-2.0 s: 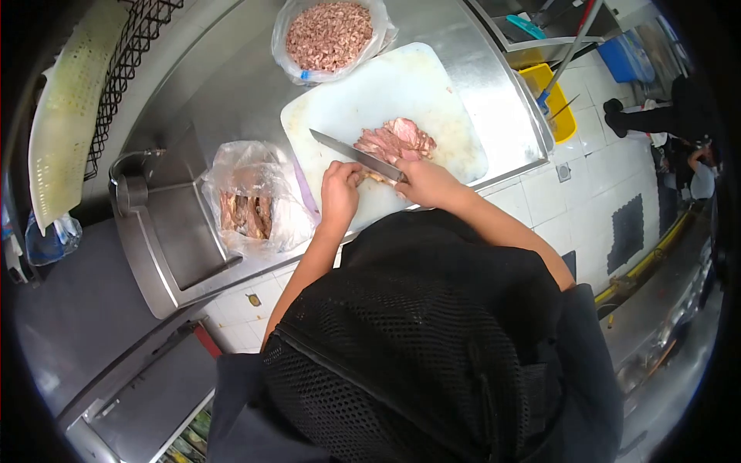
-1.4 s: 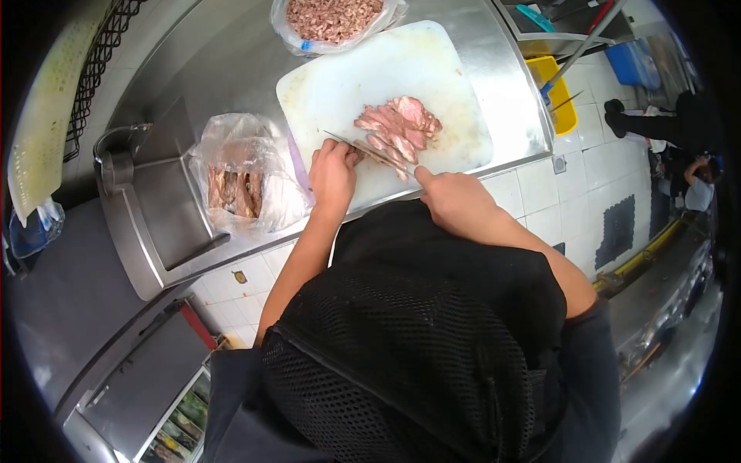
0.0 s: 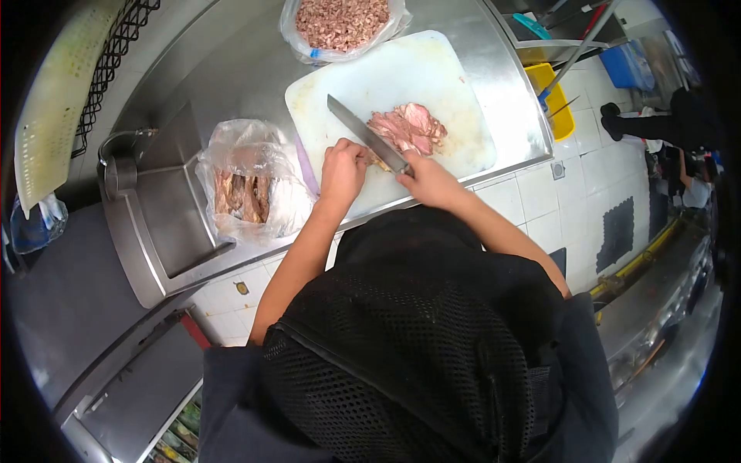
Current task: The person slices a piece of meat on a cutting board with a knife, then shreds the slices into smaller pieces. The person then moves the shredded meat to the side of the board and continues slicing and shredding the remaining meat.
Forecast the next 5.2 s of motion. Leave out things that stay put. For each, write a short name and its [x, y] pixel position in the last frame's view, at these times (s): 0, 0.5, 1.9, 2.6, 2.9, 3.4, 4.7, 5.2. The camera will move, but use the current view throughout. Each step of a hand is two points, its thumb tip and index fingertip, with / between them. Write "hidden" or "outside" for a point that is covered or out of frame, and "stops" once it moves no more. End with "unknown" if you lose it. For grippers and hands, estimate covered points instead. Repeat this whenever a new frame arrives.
large kitchen knife: [373, 139] [369, 152] [351, 144] [352, 143] [356, 154] [352, 146] [343, 146] [349, 163]
small brownish piece of meat: [369, 159] [366, 157] [361, 158] [361, 162] [357, 163] [359, 165] [357, 169] [353, 171]
left hand: [358, 158]/[364, 150] [357, 160]/[360, 153] [358, 162]/[358, 156] [356, 159]/[356, 158] [354, 160]/[355, 158] [353, 162]/[353, 159] [351, 163]/[350, 162] [349, 167]/[349, 166]
right hand: [400, 173]/[404, 161] [404, 196]/[408, 181] [385, 180]/[390, 164] [382, 169]/[385, 151] [394, 190]/[395, 171] [388, 174]/[383, 144] [377, 167]/[382, 155] [388, 189]/[389, 175]

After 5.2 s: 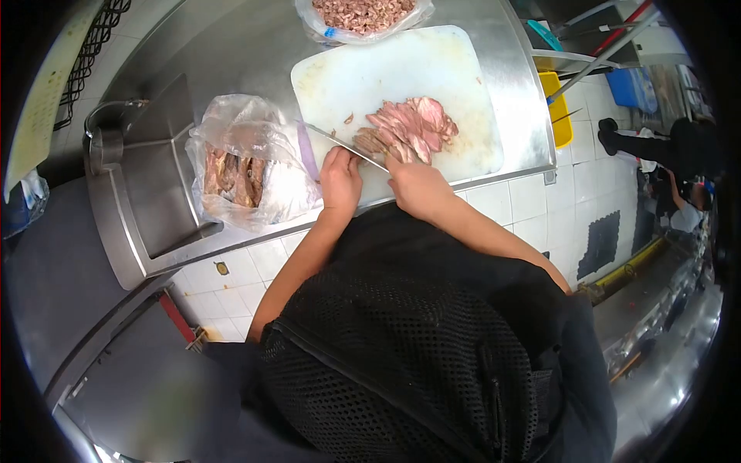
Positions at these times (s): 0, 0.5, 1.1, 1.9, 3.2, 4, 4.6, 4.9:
large kitchen knife: [355, 152] [361, 150] [352, 136] [455, 125] [480, 107] [474, 99] [483, 115] [473, 107]
small brownish piece of meat: [358, 161] [363, 161] [361, 160] [360, 154] [376, 155] hidden hidden hidden
left hand: [354, 156]/[354, 155] [356, 154]/[356, 153] [356, 156]/[358, 154] [371, 162]/[375, 151] [380, 162]/[382, 159] [577, 122]/[579, 110] [486, 99]/[486, 89] [439, 129]/[439, 118]
right hand: [394, 183]/[396, 169] [401, 182]/[397, 158] [387, 163]/[391, 148] [447, 173]/[454, 170] [490, 155]/[497, 145] [488, 157]/[487, 148] [489, 164]/[493, 137] [481, 159]/[487, 133]

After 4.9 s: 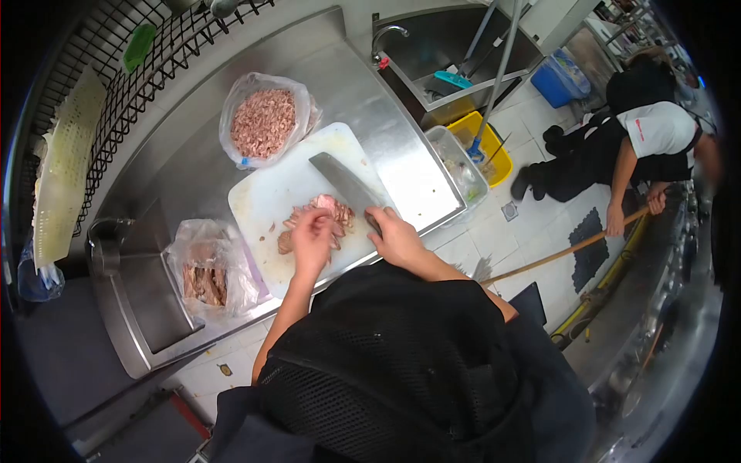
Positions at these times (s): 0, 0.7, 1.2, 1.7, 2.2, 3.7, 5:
large kitchen knife: [352, 191] [356, 196] [356, 193] [354, 196] [344, 185] [346, 207] [338, 199]
small brownish piece of meat: hidden hidden [431, 198] [433, 193] [469, 164] hidden hidden
left hand: [330, 219]/[329, 210] [425, 207]/[443, 194] [426, 201]/[432, 199] [427, 198]/[434, 197] [464, 161]/[466, 158] [329, 214]/[328, 206] [321, 212]/[322, 207]
right hand: [373, 231]/[371, 207] [373, 245]/[373, 236] [378, 246]/[372, 233] [375, 248]/[371, 237] [379, 244]/[364, 212] [370, 242]/[377, 228] [359, 236]/[367, 226]

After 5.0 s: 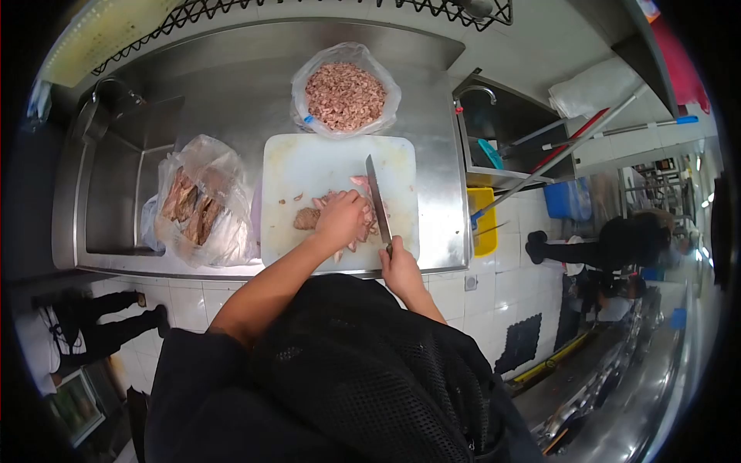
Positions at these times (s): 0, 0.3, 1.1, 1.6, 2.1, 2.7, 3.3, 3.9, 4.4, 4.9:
large kitchen knife: [379, 207] [389, 207] [394, 201] [392, 210] [383, 217] [369, 212] [372, 201] [366, 203] [371, 219] [373, 206]
left hand: [359, 210]/[362, 206] [354, 180]/[356, 173] [377, 195]/[380, 192] [373, 192]/[376, 190] [356, 212]/[360, 203] [359, 213]/[361, 204] [359, 212]/[361, 204] [360, 213]/[361, 205] [357, 206]/[356, 202] [357, 207]/[356, 203]
right hand: [381, 249]/[392, 244] [390, 250]/[400, 243] [398, 243]/[409, 238] [400, 253]/[410, 245] [393, 264]/[404, 255] [378, 256]/[386, 246] [380, 239]/[391, 229] [376, 244]/[383, 237] [385, 263]/[395, 253] [383, 242]/[393, 233]

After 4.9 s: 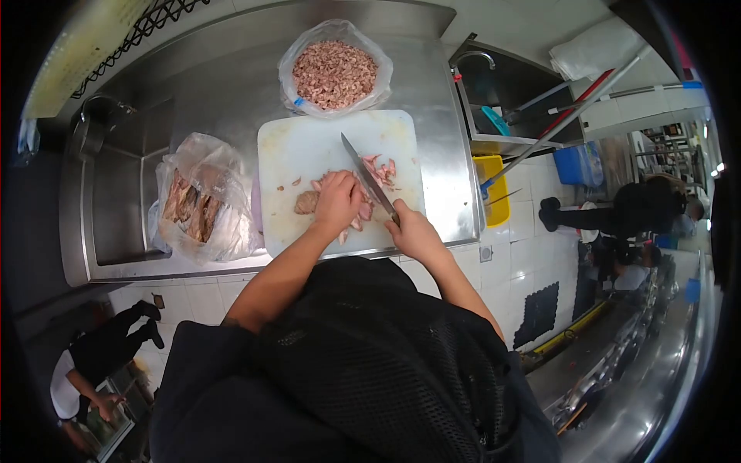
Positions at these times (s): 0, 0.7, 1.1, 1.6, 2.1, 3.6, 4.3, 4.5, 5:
large kitchen knife: [373, 184] [375, 184] [374, 203] [376, 183] [367, 198] [362, 182] [360, 190] [373, 202] [367, 193]
right hand: [387, 220]/[396, 210] [387, 222]/[394, 212] [392, 247]/[400, 235] [386, 220]/[393, 208] [384, 245]/[393, 231] [371, 221]/[381, 208] [371, 229]/[382, 220] [384, 247]/[394, 237] [372, 237]/[380, 228]

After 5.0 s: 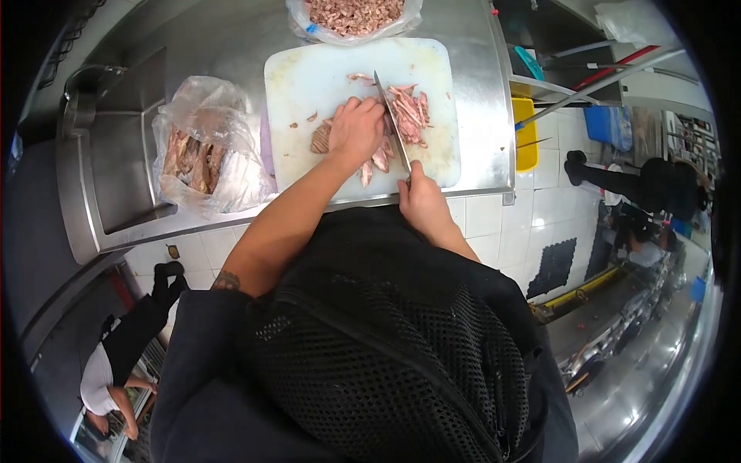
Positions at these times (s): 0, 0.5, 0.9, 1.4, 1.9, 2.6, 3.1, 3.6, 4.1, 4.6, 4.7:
large kitchen knife: [395, 130] [404, 137] [387, 131] [382, 133] [382, 132] [415, 124] [385, 149] [382, 131] [375, 118] [380, 140] [370, 131]
left hand: [377, 117]/[380, 112] [365, 124]/[371, 116] [369, 126]/[372, 117] [367, 127]/[368, 119] [369, 127]/[368, 121] [362, 120]/[364, 116] [364, 123]/[363, 117] [364, 126]/[362, 121] [363, 125]/[363, 119] [354, 119]/[352, 114] [355, 118]/[354, 113]
right hand: [401, 180]/[410, 170] [415, 189]/[428, 179] [398, 185]/[408, 173] [398, 184]/[408, 172] [398, 183]/[405, 169] [422, 179]/[434, 164] [404, 200]/[415, 188] [405, 178]/[414, 164] [392, 159]/[397, 144] [405, 193]/[413, 175] [394, 180]/[401, 164]

